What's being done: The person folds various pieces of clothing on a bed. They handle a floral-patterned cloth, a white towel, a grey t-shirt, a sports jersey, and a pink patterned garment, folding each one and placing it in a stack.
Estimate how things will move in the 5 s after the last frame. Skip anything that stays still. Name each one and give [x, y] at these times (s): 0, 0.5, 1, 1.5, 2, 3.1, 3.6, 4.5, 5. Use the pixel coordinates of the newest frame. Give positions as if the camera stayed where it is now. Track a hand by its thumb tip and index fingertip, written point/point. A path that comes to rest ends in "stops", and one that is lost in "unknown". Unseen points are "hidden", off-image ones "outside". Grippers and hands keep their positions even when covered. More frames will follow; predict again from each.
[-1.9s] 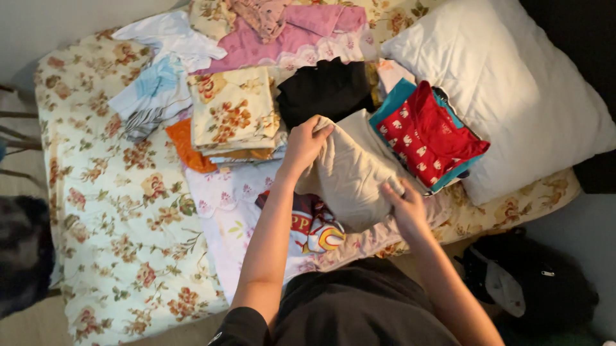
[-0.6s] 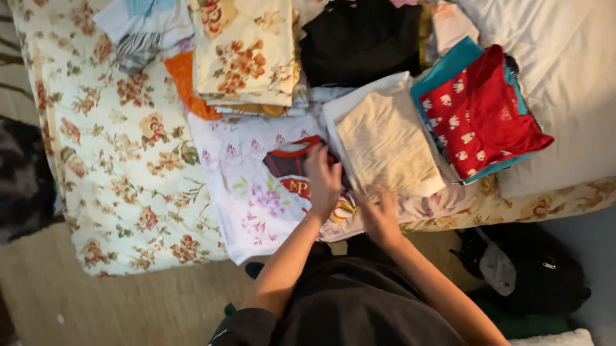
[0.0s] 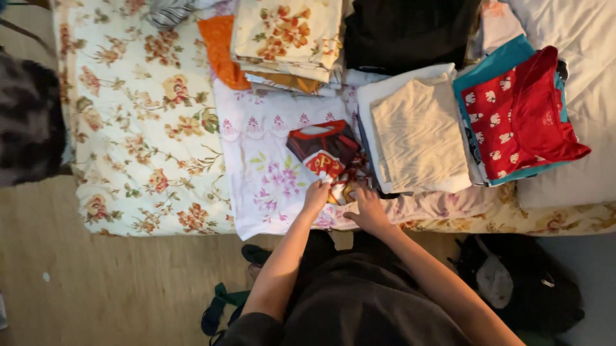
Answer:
maroon and red sports jersey: [329, 159] [339, 191] [356, 251] [345, 284] outside outside [312, 303] [292, 230] [297, 180]
left hand: [332, 185]/[328, 183] [293, 144]/[300, 148] [361, 205]/[347, 188] [330, 178]/[319, 144] [331, 194]/[339, 176] [326, 220]/[323, 205] [249, 226]/[253, 210] [157, 253]/[166, 230] [241, 152]/[242, 151]
right hand: [343, 218]/[353, 187] [376, 181]/[369, 184] [382, 135]/[381, 113] [377, 189]/[359, 154] [402, 202]/[394, 173] [363, 212]/[335, 189] [408, 164]/[398, 163] [438, 205]/[429, 204] [361, 133]/[362, 132]

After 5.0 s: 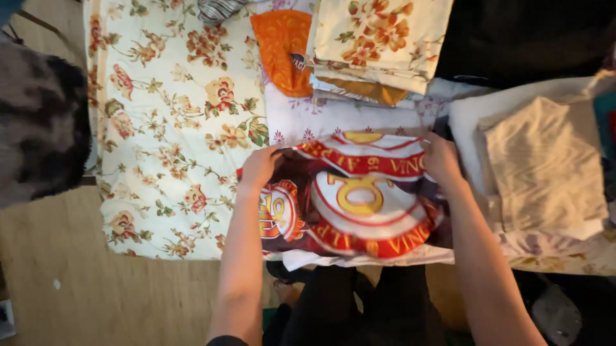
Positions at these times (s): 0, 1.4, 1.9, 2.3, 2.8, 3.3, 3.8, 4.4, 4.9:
maroon and red sports jersey: [351, 197] [334, 161] [341, 169] [338, 165] [339, 167] [346, 167] [347, 181] [359, 188] [362, 166]
left hand: [279, 155]/[278, 153] [268, 188]/[251, 185] [264, 181]/[262, 186] [264, 174]/[270, 176] [250, 147]/[233, 149] [310, 180]/[295, 162] [363, 245]/[352, 216] [285, 250]/[285, 238] [279, 196]/[274, 191]
right hand: [422, 145]/[421, 143] [352, 168]/[356, 153] [303, 185]/[294, 177] [305, 188]/[295, 168] [309, 149]/[316, 146] [355, 190]/[354, 169] [383, 253]/[383, 223] [477, 255]/[468, 250] [465, 201]/[461, 193]

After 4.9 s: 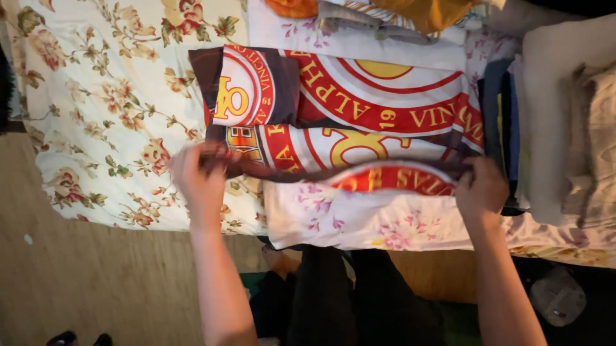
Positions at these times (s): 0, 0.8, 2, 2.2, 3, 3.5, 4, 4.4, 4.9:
maroon and red sports jersey: [342, 123] [333, 114] [322, 128] [331, 133] [354, 128] [287, 116] [266, 96] [272, 105] [283, 101]
left hand: [226, 157]/[217, 150] [208, 144]/[198, 139] [268, 173]/[267, 161] [364, 199]/[359, 175] [471, 132]/[454, 132] [238, 77]/[232, 64] [219, 123]/[201, 121] [317, 79]/[314, 60] [259, 59]/[264, 31]
right hand: [470, 174]/[467, 164] [354, 159]/[360, 134] [357, 201]/[364, 194] [433, 206]/[460, 232] [470, 181]/[488, 190] [236, 161]/[240, 155] [284, 124]/[312, 117] [318, 142]/[334, 153] [332, 148]/[346, 145]

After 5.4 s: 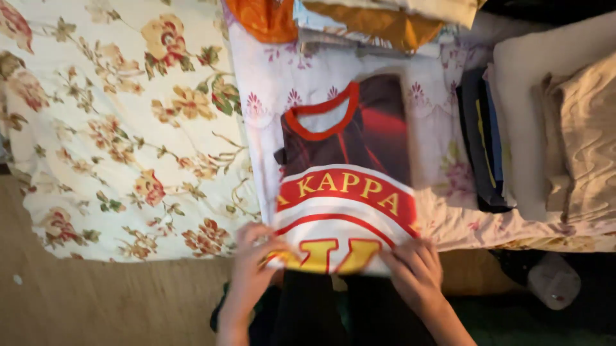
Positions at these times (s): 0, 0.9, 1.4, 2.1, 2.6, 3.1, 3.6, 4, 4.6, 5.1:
maroon and red sports jersey: [346, 183] [361, 192] [360, 162] [386, 257] outside [567, 153] outside outside outside outside
left hand: [286, 260]/[288, 249] [291, 209]/[295, 201] [317, 191]/[300, 192] [334, 233]/[342, 224] outside [575, 103]/[501, 86] outside outside outside outside
right hand: [390, 261]/[383, 251] [416, 203]/[419, 197] [406, 183]/[422, 183] [432, 286]/[428, 271] outside [581, 227]/[556, 212] outside outside outside outside

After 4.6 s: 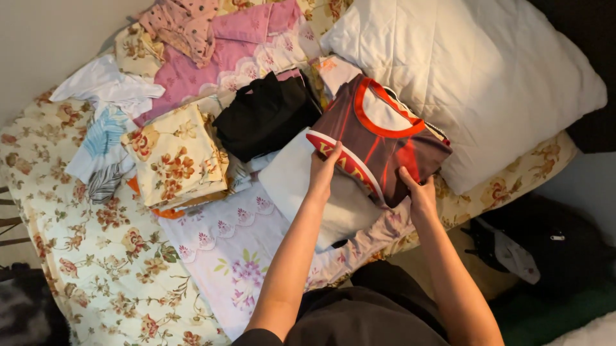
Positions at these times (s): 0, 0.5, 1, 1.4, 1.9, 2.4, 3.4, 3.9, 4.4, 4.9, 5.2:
maroon and red sports jersey: [379, 142] [381, 142] [380, 142] [383, 139] [395, 132] [387, 143] [388, 148] [387, 144] [396, 131] [386, 140] [391, 140]
stack of folded red and teal shirts: hidden hidden hidden [325, 154] [342, 163] [338, 106] [337, 111] [327, 118] [361, 177] [371, 187] [376, 187]
left hand: [347, 138]/[325, 144] [347, 132]/[321, 143] [357, 147]/[335, 155] [362, 138]/[342, 145] [378, 143]/[352, 133] [370, 153]/[334, 154] [375, 145]/[340, 142] [382, 151]/[348, 150] [362, 142]/[346, 135] [353, 150]/[339, 146] [356, 147]/[339, 144]
right hand: [399, 164]/[418, 164] [394, 179]/[433, 177] [394, 164]/[402, 169] [402, 162]/[409, 164] [411, 157]/[419, 156] [400, 169]/[417, 170] [397, 202]/[370, 202] [430, 166]/[413, 168] [405, 179]/[397, 178] [443, 188]/[414, 175] [458, 171]/[421, 160]

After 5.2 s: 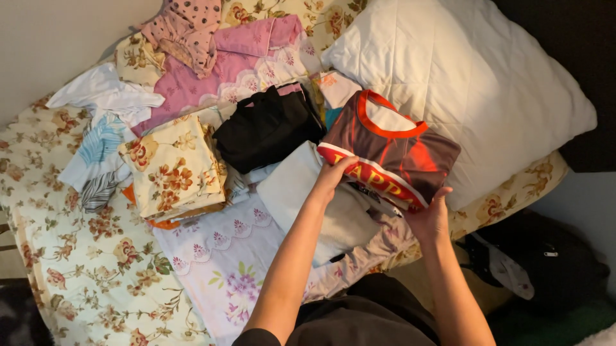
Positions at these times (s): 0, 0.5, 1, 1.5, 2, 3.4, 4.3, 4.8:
maroon and red sports jersey: [391, 152] [394, 155] [395, 156] [387, 157] [392, 156] [391, 182] [398, 170] [396, 168]
stack of folded red and teal shirts: [375, 197] [334, 124] [345, 110] [340, 120] [359, 194] [316, 142] [344, 133] [344, 130]
left hand: [357, 158]/[339, 154] [343, 133]/[340, 139] [354, 137]/[344, 126] [351, 146]/[332, 146] [322, 179]/[343, 183] [310, 156]/[329, 155] [349, 122]/[345, 138] [378, 156]/[365, 149]
right hand: [455, 183]/[420, 172] [406, 185]/[409, 188] [404, 192]/[404, 196] [401, 179]/[402, 189] [411, 179]/[404, 184] [424, 216]/[425, 217] [413, 203]/[409, 206] [409, 204]/[410, 203]

